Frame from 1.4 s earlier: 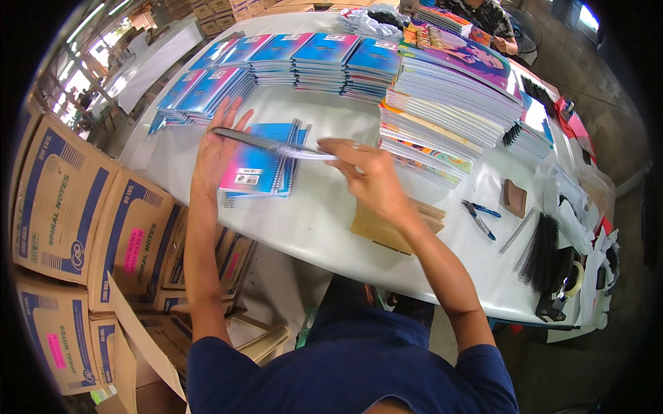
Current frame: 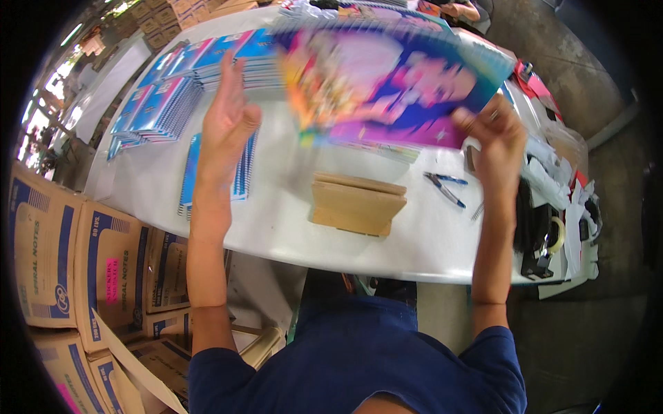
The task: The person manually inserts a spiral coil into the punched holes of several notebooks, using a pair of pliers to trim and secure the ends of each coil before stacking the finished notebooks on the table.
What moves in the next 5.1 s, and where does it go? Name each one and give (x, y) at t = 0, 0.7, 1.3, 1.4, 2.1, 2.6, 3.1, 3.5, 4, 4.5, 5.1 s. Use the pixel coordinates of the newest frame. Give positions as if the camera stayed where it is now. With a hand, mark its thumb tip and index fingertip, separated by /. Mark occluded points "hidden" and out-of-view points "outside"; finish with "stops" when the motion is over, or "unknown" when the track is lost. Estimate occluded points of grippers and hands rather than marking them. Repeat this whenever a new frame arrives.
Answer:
purple illustrated notebook: (388, 88) (383, 177) (396, 184) (396, 184) (373, 188) (371, 189) (360, 192) (360, 190) (370, 186) stops
black spiral coil: (478, 212) (478, 212) (486, 200) (496, 206) (487, 202) (484, 205) (473, 224) (475, 215) (462, 199) (467, 194) (461, 190)
brown leather pad: (471, 159) (471, 159) (471, 159) (471, 159) (471, 159) (471, 159) (471, 159) (467, 160) (431, 183) (418, 180) (413, 167)
left hand: (257, 105)/(243, 72) (321, 162)/(322, 133) (348, 168)/(292, 107) (386, 184)/(361, 115) (417, 196)/(422, 164) (417, 198)/(421, 167) (411, 214)/(425, 183) (413, 215)/(431, 182) (414, 204)/(428, 140) (402, 199)/(407, 123) (387, 192)/(390, 124)
right hand: (451, 113)/(472, 122) (406, 208)/(410, 187) (495, 177)/(498, 179) (501, 176)/(501, 175) (438, 196)/(432, 192) (432, 205)/(436, 194) (440, 192)/(437, 186) (474, 182)/(470, 151) (453, 182)/(437, 173) (444, 179)/(422, 175) (445, 160)/(416, 166)

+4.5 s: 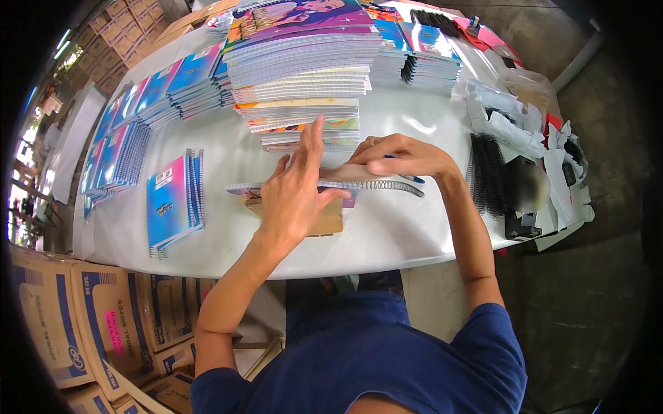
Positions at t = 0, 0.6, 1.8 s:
purple illustrated notebook: (293, 193) (291, 191) (277, 192)
black spiral coil: (378, 185) (374, 181) (327, 181)
brown leather pad: (352, 172) (340, 161) (295, 159)
left hand: (343, 195)/(320, 117) (326, 192)/(303, 124) (286, 196)/(248, 132)
right hand: (377, 165)/(360, 164) (372, 145)/(349, 156) (312, 136)/(300, 154)

